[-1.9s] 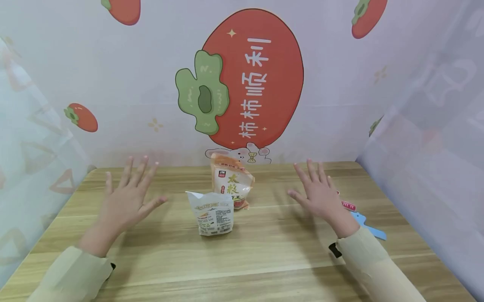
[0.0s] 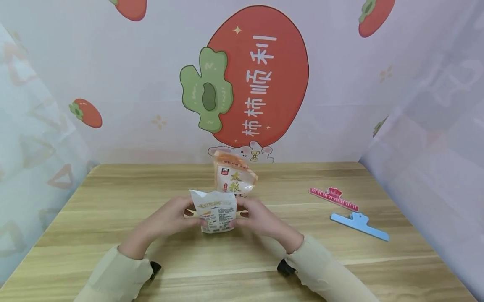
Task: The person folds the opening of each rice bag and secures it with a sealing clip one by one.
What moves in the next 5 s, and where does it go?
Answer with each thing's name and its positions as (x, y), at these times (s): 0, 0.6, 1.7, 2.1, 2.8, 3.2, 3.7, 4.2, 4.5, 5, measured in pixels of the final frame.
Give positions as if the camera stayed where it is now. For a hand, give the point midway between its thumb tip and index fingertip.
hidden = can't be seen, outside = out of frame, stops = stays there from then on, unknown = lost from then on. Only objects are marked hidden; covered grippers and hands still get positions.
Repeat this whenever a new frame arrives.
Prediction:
white rice bag: (216, 211) (221, 217) (231, 236) (233, 248) (232, 247) (233, 243) stops
left hand: (211, 215) (214, 222) (223, 245) (221, 259) (229, 236) (231, 220) (231, 215) stops
right hand: (224, 217) (230, 222) (242, 243) (241, 256) (245, 246) (248, 230) (253, 226) (251, 231) stops

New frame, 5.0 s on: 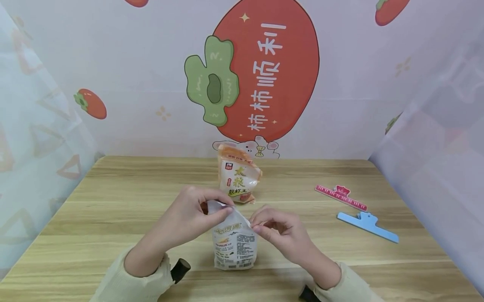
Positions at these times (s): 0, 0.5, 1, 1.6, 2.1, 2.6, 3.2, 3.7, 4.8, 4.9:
left hand: (231, 212) (233, 213) (241, 223) (238, 226) (237, 225) (237, 223) (236, 225) (232, 225) (225, 219) (224, 220)
right hand: (254, 230) (248, 223) (248, 228) (248, 230) (247, 230) (240, 227) (236, 229) (238, 231) (246, 231) (245, 231)

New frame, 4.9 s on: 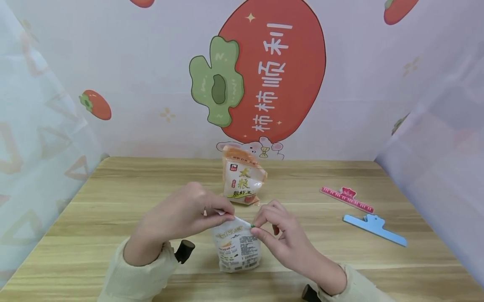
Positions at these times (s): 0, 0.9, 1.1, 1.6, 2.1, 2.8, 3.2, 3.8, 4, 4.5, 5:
right hand: (251, 234) (250, 233) (252, 234) (256, 235) (256, 232) (293, 213) (325, 198) (350, 190) (354, 192) (360, 206) (364, 217)

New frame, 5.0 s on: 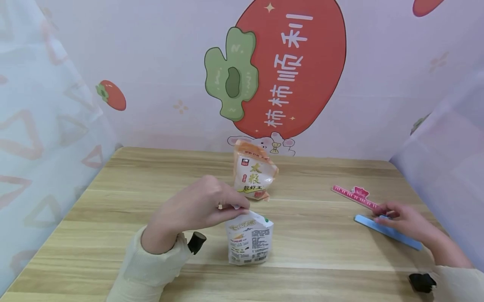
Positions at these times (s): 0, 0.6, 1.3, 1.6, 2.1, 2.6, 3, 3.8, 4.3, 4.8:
blue sealing clip: (386, 230) (387, 230) (387, 231) (386, 229) (383, 224) (364, 213) (348, 208) (322, 203) (307, 211) (298, 214)
right hand: (376, 219) (378, 223) (377, 224) (381, 222) (379, 216) (365, 211) (347, 206) (321, 205) (306, 213) (297, 219)

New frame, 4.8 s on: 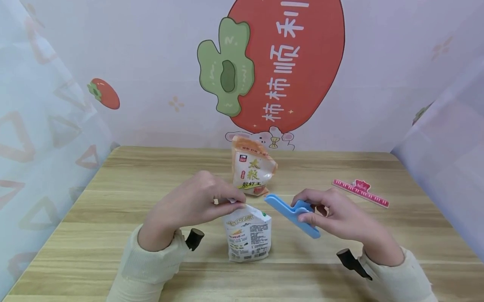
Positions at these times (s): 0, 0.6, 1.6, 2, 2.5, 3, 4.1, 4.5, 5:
blue sealing clip: (294, 214) (286, 217) (278, 219) (276, 216) (274, 216) (270, 215) (259, 213) (254, 211) (252, 209)
left hand: (242, 211) (242, 211) (242, 212) (244, 208) (232, 216) (234, 218) stops
right hand: (297, 216) (290, 219) (279, 221) (278, 219) (276, 218) (271, 219) (262, 217) (255, 215) (252, 213)

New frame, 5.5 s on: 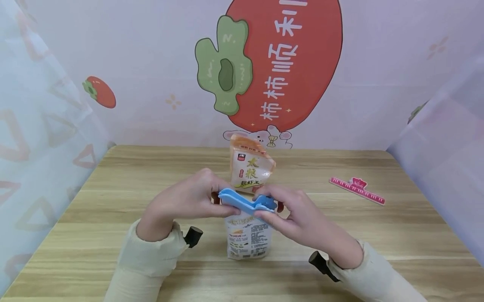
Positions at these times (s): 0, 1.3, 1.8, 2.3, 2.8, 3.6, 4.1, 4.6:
white rice bag: (248, 234) (248, 233) (246, 235) (240, 228) (227, 219) (211, 206) (199, 196) (188, 185)
blue sealing clip: (253, 206) (253, 208) (252, 215) (244, 206) (230, 196) (212, 182) (197, 171) (185, 161)
left hand: (235, 216) (231, 219) (240, 238) (232, 228) (217, 220) (200, 207) (188, 197) (176, 186)
right hand: (254, 210) (266, 235) (264, 243) (257, 237) (245, 228) (228, 214) (217, 206) (202, 193)

